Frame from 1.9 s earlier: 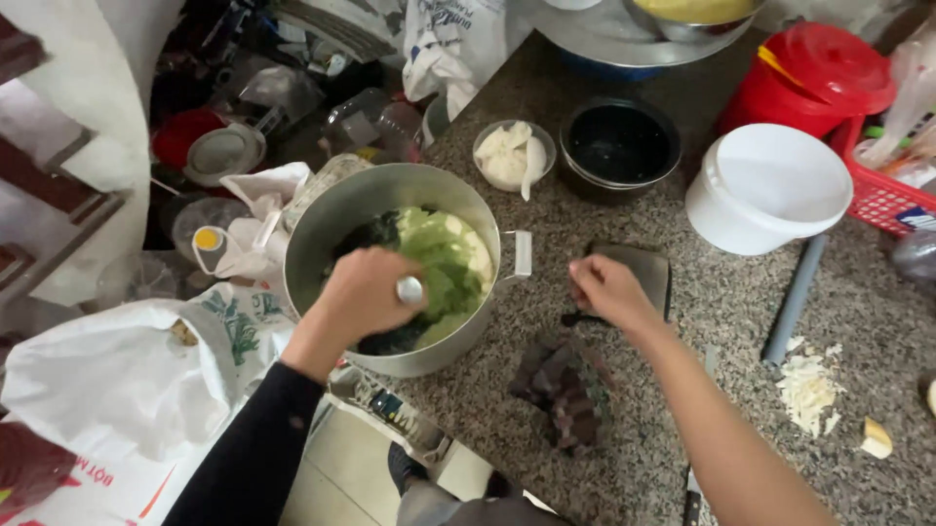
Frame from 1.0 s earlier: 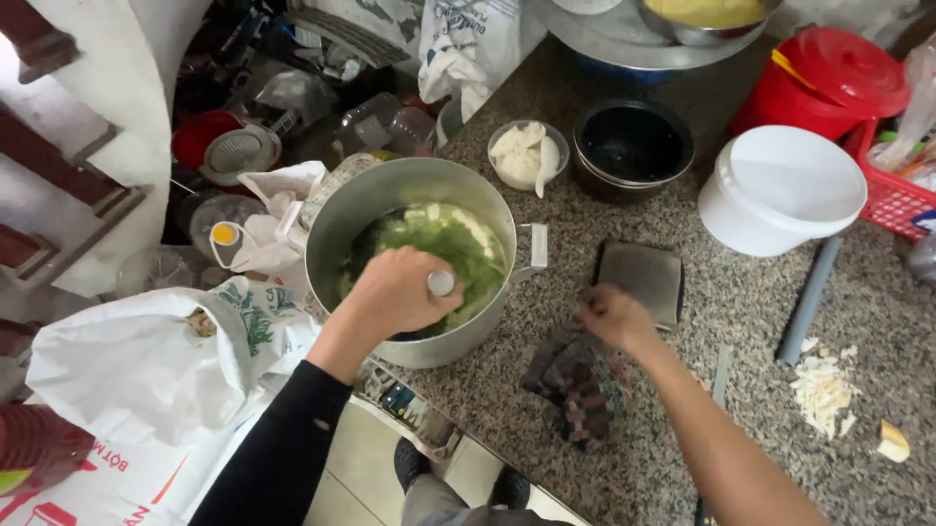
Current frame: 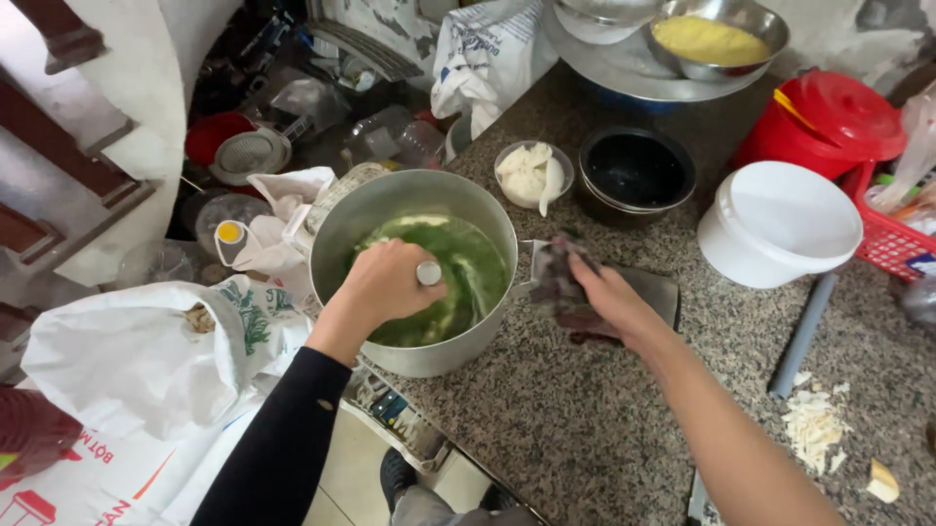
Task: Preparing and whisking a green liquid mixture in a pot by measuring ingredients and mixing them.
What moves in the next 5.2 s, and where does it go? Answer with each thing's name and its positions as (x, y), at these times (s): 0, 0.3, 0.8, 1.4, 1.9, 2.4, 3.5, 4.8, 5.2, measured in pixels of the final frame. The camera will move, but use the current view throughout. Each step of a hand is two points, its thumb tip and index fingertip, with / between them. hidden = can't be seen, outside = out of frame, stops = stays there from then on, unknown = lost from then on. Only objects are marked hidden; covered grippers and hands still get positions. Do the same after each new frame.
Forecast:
metal whisk: (429, 276) (434, 285) (437, 285) (438, 285) (429, 270) (459, 283) (432, 278) (438, 260) (390, 264)
dark patterned cloth: (570, 289) (547, 280) stops
left hand: (439, 284)/(425, 280) (459, 294)/(463, 283) (448, 297)/(437, 286) (440, 297)/(431, 292) (457, 278)/(461, 264) (475, 294)/(460, 297) (439, 284)/(423, 283) (464, 266)/(469, 251) (402, 267)/(400, 261)
right hand: (578, 256)/(559, 273) (536, 259)/(564, 269) (540, 255)/(547, 263) (539, 255)/(548, 261) (538, 255)/(545, 266) (539, 255)/(544, 259) (537, 257)/(544, 265) (534, 255)/(533, 258) (534, 257)/(536, 264)

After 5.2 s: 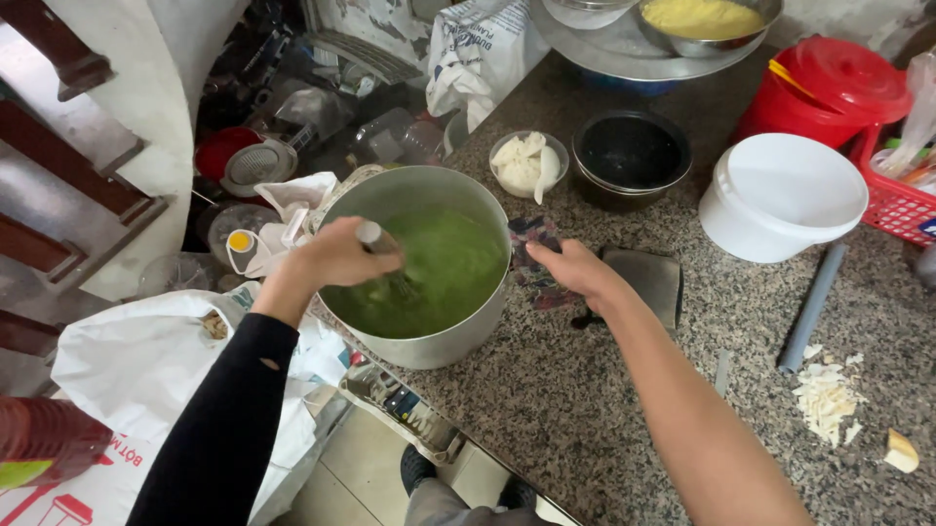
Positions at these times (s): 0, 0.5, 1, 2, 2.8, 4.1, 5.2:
metal whisk: (386, 260) (419, 261) (419, 257) (425, 279) (453, 272) (446, 256) (425, 256)
left hand: (397, 263)/(396, 258) (430, 273)/(415, 268) (437, 268)/(441, 267) (437, 301)/(423, 294) (462, 293)/(442, 285) (464, 276)/(458, 269) (439, 275)/(422, 264)
right hand: (529, 246)/(533, 253) (530, 245)/(537, 247) (530, 242)/(539, 250) (533, 245)/(546, 255) (530, 243)/(551, 249) stops

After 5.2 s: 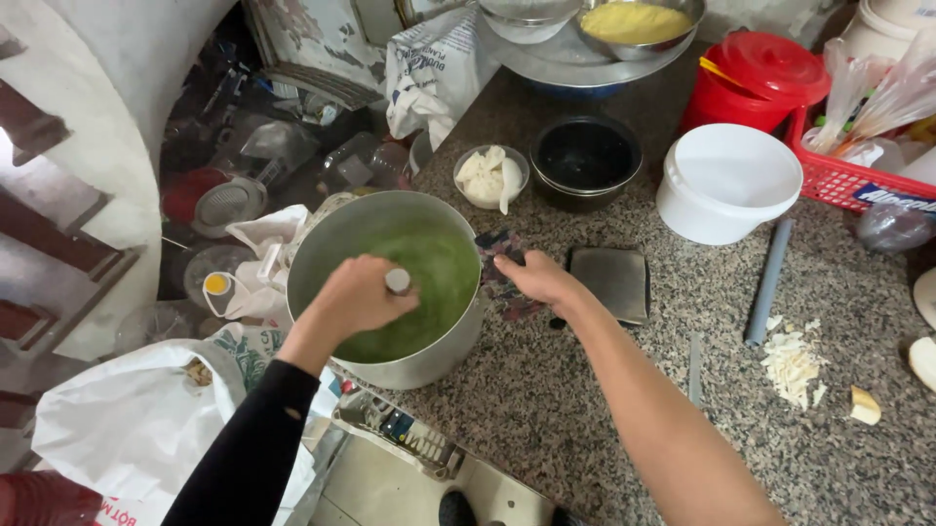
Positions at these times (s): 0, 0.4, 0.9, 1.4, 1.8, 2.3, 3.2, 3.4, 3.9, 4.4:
metal whisk: (398, 282) (380, 281) (405, 290) (391, 276) (376, 300) (356, 297) (371, 246) (393, 267) (367, 266) (391, 270)
left hand: (414, 298)/(396, 290) (406, 291)/(411, 274) (426, 305)/(429, 293) (418, 279)/(421, 267) (388, 304)/(386, 303) (371, 301)/(378, 296) (387, 249)/(378, 245) (410, 270)/(413, 264) (386, 277)/(382, 269) (413, 278)/(416, 267)
right hand: (498, 257)/(526, 258) (496, 261)/(520, 265) (497, 260)/(528, 260) (495, 257)/(502, 266) (497, 259)/(510, 265) (497, 258)/(516, 263) (497, 260)/(524, 261) (496, 259)/(511, 266) (499, 257)/(529, 258) (496, 259)/(529, 258)

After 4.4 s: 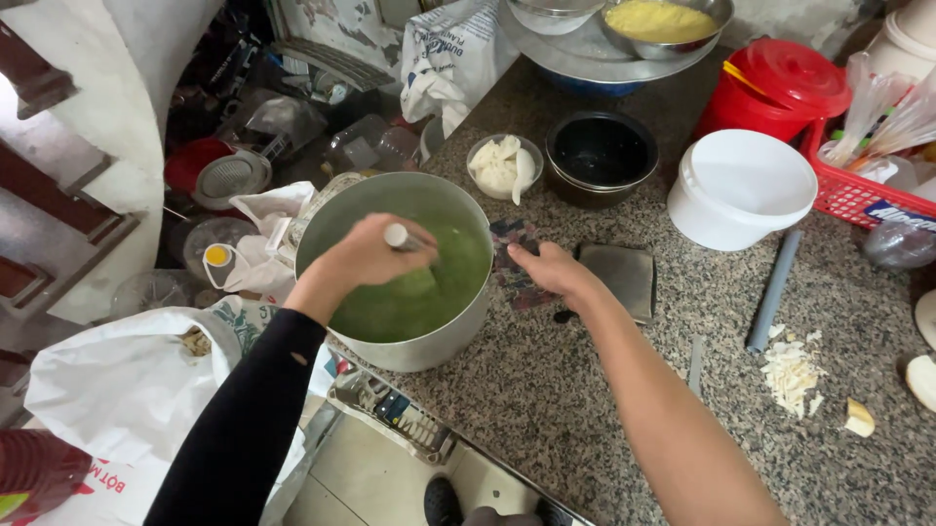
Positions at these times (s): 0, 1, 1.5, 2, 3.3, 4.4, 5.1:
metal whisk: (408, 248) (391, 249) (399, 261) (404, 256) (401, 237) (420, 272) (450, 289)
dark patterned cloth: (521, 264) (521, 261) (519, 265) (519, 263) (512, 264) (508, 284) (514, 273)
left hand: (429, 258)/(432, 247) (411, 256)/(413, 248) (406, 272)/(397, 267) (430, 273)/(436, 258) (423, 243)/(387, 276) (431, 278)/(406, 287) (469, 299)/(443, 289)
right hand: (509, 246)/(541, 249) (511, 244)/(540, 247) (509, 245)/(536, 249) (510, 249)/(523, 257) (503, 249)/(504, 254) (501, 268)/(498, 278) (504, 256)/(515, 261)

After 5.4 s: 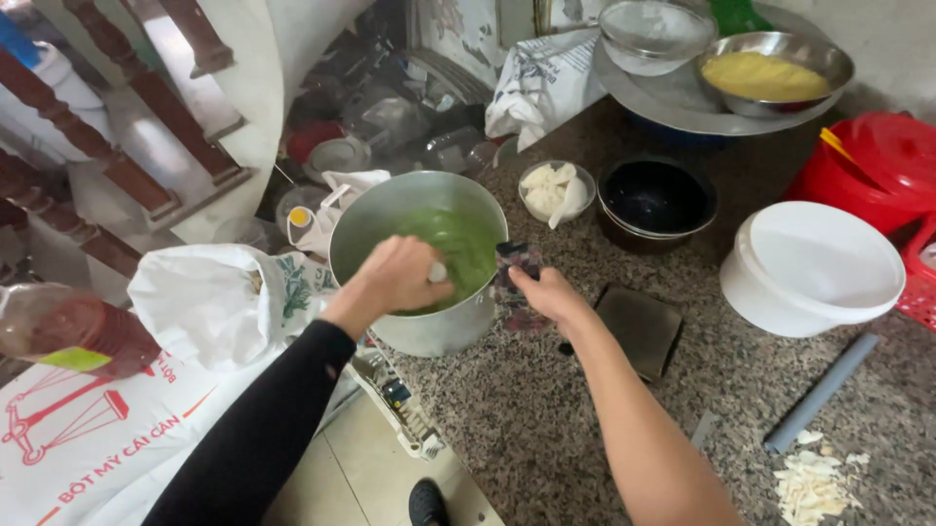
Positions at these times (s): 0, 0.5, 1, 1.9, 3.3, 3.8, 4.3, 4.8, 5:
metal whisk: (437, 273) (430, 258) (451, 278) (426, 256) (403, 239) (409, 238) (427, 264) (434, 272) (419, 255)
left hand: (445, 286)/(424, 287) (440, 267)/(437, 255) (460, 294)/(453, 277) (432, 263)/(423, 253) (414, 248)/(391, 247) (416, 252)/(402, 241) (446, 273)/(448, 264) (437, 280)/(430, 277) (429, 257)/(432, 251)
right hand: (509, 271)/(512, 281) (511, 270)/(516, 281) (511, 268)/(505, 273) (511, 269)/(536, 280) (509, 271)/(522, 287) (510, 270)/(524, 284) (511, 270)/(514, 276) stops

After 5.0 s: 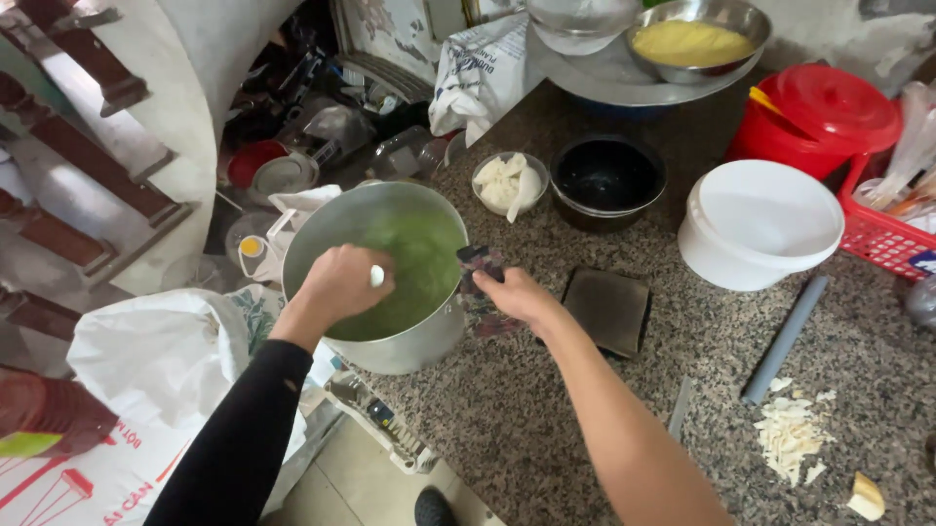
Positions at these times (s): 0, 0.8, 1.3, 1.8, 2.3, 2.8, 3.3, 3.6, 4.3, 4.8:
metal whisk: (377, 278) (413, 286) (389, 262) (405, 259) (410, 260) (365, 276) (345, 272) (340, 271) (340, 272) (346, 240)
dark patterned cloth: (487, 291) (481, 291) (481, 291) (481, 291) (480, 291) (491, 287) (498, 294) (500, 295) (498, 304) (495, 309)
left hand: (388, 279)/(391, 271) (431, 293)/(435, 286) (404, 265)/(403, 253) (423, 264)/(425, 247) (425, 272)/(432, 258) (378, 293)/(385, 281) (348, 284)/(349, 275) (342, 282)/(348, 277) (338, 282)/(342, 264) (354, 246)/(364, 239)
right hand: (477, 273)/(482, 285) (470, 278)/(478, 281) (471, 277)/(477, 282) (470, 276)/(475, 276) (470, 275)/(482, 281) (478, 274)/(510, 281) (489, 274)/(510, 282) (491, 275)/(515, 280) (484, 287)/(536, 292) (481, 293)/(503, 301)

